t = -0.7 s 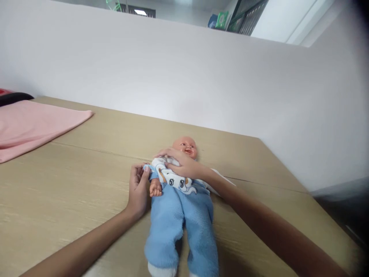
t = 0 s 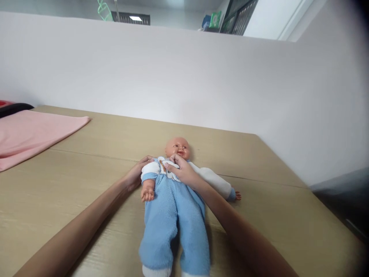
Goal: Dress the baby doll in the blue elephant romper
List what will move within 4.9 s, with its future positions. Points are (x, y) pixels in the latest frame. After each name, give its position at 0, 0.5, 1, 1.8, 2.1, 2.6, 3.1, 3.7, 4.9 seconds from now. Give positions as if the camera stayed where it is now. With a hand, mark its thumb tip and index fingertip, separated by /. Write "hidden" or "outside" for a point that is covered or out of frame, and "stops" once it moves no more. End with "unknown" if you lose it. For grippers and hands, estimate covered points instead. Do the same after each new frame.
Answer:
baby doll: (175, 186) (175, 186) (176, 187) (178, 187) (179, 188) (180, 190) (178, 191) (179, 192) (176, 191)
blue elephant romper: (175, 205) (176, 204) (178, 207) (179, 208) (180, 208) (180, 209) (178, 211) (178, 212) (175, 212)
right hand: (163, 163)/(172, 164) (166, 161)/(176, 164) (171, 166)/(179, 166) (180, 164)/(183, 167) (183, 171)/(187, 170) (201, 171)/(202, 172) (228, 198)/(229, 186) (210, 177)/(214, 168) unknown

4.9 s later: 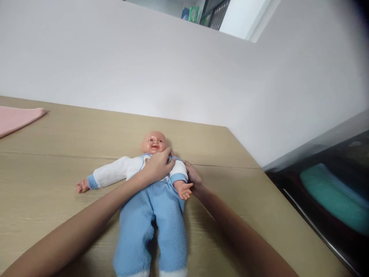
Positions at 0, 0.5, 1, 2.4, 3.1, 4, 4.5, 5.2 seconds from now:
baby doll: (153, 185) (153, 186) (155, 187) (156, 186) (156, 184) (155, 184) (153, 185) (134, 182)
blue elephant romper: (153, 205) (153, 208) (154, 208) (157, 199) (156, 201) (156, 201) (151, 203) (135, 206)
left hand: (174, 159)/(173, 159) (169, 159)/(171, 157) (168, 162)/(171, 160) (130, 175)/(128, 178) unknown

